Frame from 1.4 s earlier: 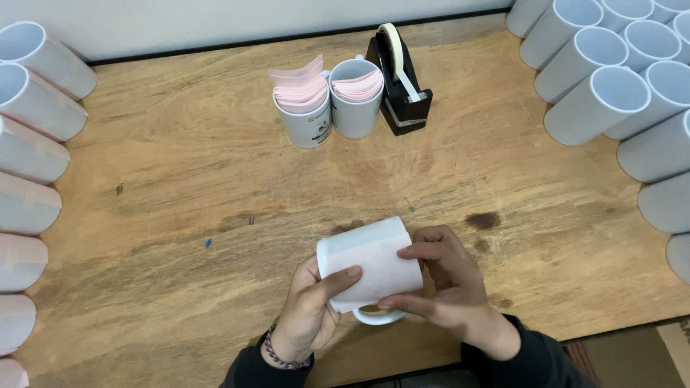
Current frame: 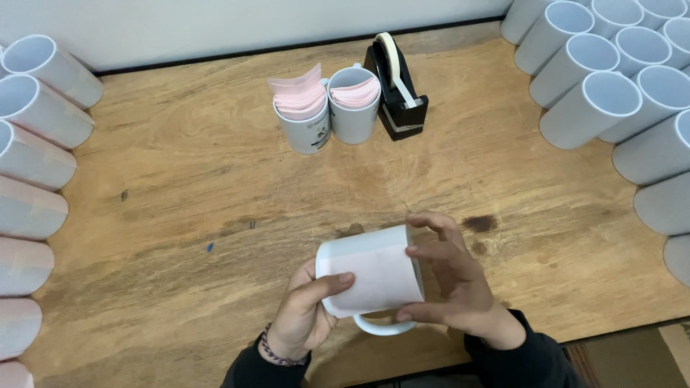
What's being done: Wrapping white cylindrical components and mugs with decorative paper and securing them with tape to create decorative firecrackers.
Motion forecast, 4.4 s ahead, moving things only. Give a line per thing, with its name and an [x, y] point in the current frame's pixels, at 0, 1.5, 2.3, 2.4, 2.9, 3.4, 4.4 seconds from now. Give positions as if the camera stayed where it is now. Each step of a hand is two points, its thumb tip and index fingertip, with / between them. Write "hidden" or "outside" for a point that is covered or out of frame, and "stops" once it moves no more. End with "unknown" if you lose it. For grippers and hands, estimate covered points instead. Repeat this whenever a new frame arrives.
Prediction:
small piece of tape: hidden hidden hidden hidden hidden [416, 102] [419, 129]
left hand: [352, 277]/[365, 241] [361, 270]/[367, 241] [363, 272]/[376, 254] [362, 272]/[370, 246] [353, 269]/[361, 242] stops
right hand: [403, 315]/[412, 256] [408, 268]/[402, 254] [404, 268]/[425, 215] [408, 253]/[416, 210] [418, 84]/[421, 100] [414, 94]/[414, 95] [416, 124]/[421, 140]

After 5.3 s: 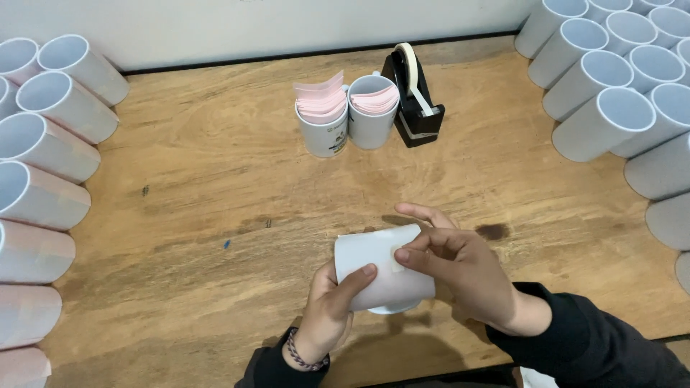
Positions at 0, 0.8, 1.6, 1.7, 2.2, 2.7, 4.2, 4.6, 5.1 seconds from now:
white ceramic mug: [384, 268] [382, 270] [381, 269] [382, 271] [384, 277] [387, 277] [444, 260] [434, 269] [429, 269]
pink paper sheet: [390, 288] [387, 291] [388, 293] [389, 296] [382, 287] [389, 285] [446, 265] [437, 276] [431, 276]
small piece of tape: [396, 260] [387, 262] [382, 267] [383, 268] [379, 257] [392, 257] hidden hidden hidden
left hand: [370, 266]/[375, 237] [373, 273]/[385, 250] [374, 277]/[391, 264] [375, 278]/[391, 260] [361, 260]/[378, 243] [369, 265]/[383, 251] [454, 339]/[427, 199] [431, 340]/[406, 225] [419, 335]/[396, 230]
right hand: [401, 254]/[401, 265] [387, 261]/[389, 261] [382, 269]/[382, 258] [387, 273]/[381, 261] [421, 341]/[407, 259] [428, 313]/[425, 252] [486, 264]/[420, 221] [471, 274]/[411, 228] [470, 289]/[410, 230]

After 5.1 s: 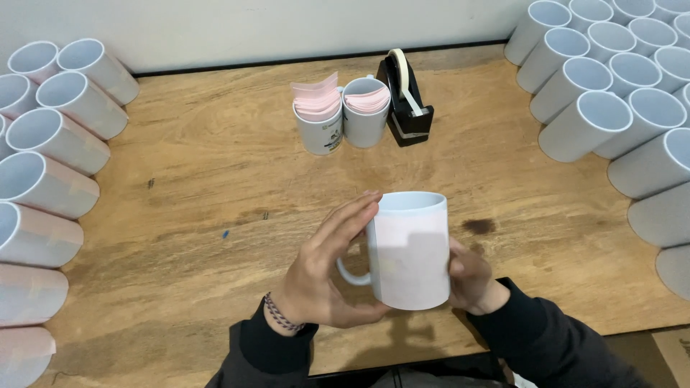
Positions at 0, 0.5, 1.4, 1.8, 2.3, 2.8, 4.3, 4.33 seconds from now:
white ceramic mug: [409, 250] [418, 241] [372, 221] [283, 155] [211, 108] [167, 89] [156, 66] [155, 65]
pink paper sheet: [411, 257] [415, 250] [397, 241] [309, 172] hidden hidden [166, 82] [166, 81]
left hand: [397, 308]/[374, 208] [390, 290]/[375, 206] [363, 257]/[350, 196] [269, 183]/[230, 139] [195, 120]/[154, 97] [146, 90]/[99, 73] [137, 81]/[117, 78] [139, 82]/[118, 79]
right hand: [447, 269]/[397, 220] [439, 280]/[413, 214] [386, 269]/[402, 211] [278, 193]/[281, 130] [193, 132]/[185, 78] [156, 109]/[144, 57] [152, 84]/[148, 44] [152, 84]/[148, 44]

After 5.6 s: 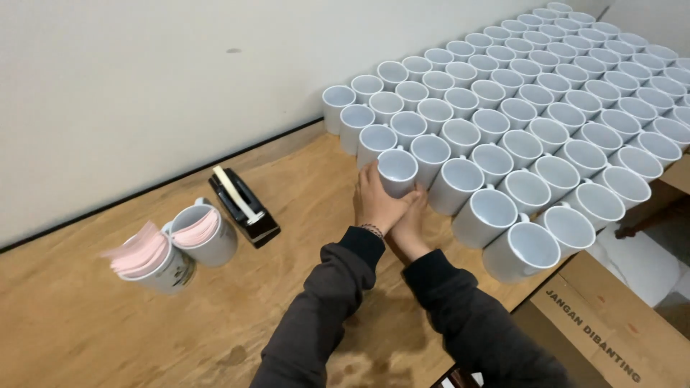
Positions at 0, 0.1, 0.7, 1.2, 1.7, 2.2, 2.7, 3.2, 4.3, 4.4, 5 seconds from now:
white ceramic mug: [397, 174] [392, 172] [432, 195] [391, 237] [327, 270] [318, 271] [316, 271] [317, 271] [317, 271] [316, 271] [345, 290]
pink paper sheet: hidden hidden hidden hidden hidden [283, 169] [283, 170] [279, 165] [282, 143] [292, 143] [347, 293]
left hand: [415, 195]/[376, 160] [416, 189]/[386, 162] [454, 210]/[429, 211] [400, 250]/[397, 261] [294, 264]/[318, 252] [287, 267]/[311, 256] [285, 270]/[312, 258] [285, 271]/[313, 256] [278, 268]/[310, 260] [274, 268]/[305, 253] [322, 295]/[341, 285]
right hand: [390, 204]/[414, 182] [391, 194]/[407, 180] [418, 208]/[455, 187] [394, 253]/[396, 217] [329, 239]/[317, 214] [286, 163]/[291, 165] [292, 163]/[291, 165] [289, 153]/[289, 157] [293, 130]/[296, 129] [297, 120]/[301, 123] [337, 260]/[335, 237]

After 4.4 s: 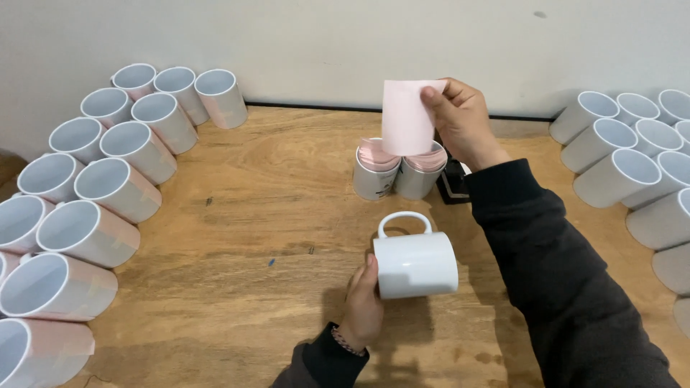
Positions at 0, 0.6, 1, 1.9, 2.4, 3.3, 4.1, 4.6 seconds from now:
white ceramic mug: [415, 265] [454, 292] [468, 302] [481, 317] [471, 320] [466, 321] stops
pink paper sheet: [410, 116] [456, 296] [470, 314] [483, 335] [473, 337] [467, 339] [463, 350] [465, 343]
left hand: [370, 254]/[399, 243] [431, 295]/[444, 285] [437, 320]/[437, 293] [467, 334]/[479, 321] [451, 328]/[455, 299] [445, 330]/[447, 307] [435, 348]/[433, 342] [447, 329]/[458, 329]
right hand: [426, 90]/[425, 95] [464, 259]/[462, 232] [500, 341]/[533, 293] [510, 363]/[513, 334] [498, 363]/[500, 334] [490, 366]/[501, 337] [498, 367]/[505, 342] [488, 373]/[499, 338]

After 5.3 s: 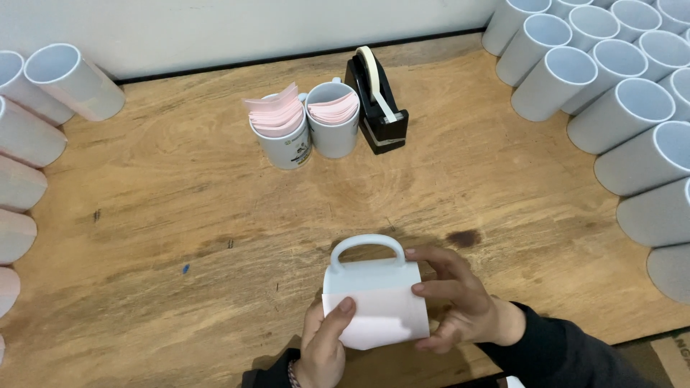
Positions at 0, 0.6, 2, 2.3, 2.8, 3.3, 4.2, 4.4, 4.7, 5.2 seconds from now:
left hand: [347, 298]/[368, 285] [354, 299]/[377, 284] [353, 297]/[376, 285] [352, 297]/[378, 291] [347, 295]/[371, 284] [340, 281]/[366, 267] [354, 307]/[377, 285] [352, 302]/[378, 287] [356, 289]/[378, 286] [355, 290]/[370, 310]
right hand: [419, 346]/[416, 292] [427, 343]/[423, 294] [421, 341]/[424, 293] [421, 343]/[423, 292] [420, 347]/[418, 283] [425, 352]/[410, 268] [422, 332]/[415, 291] [423, 334]/[417, 292] [419, 335]/[413, 294] [417, 339]/[413, 288]

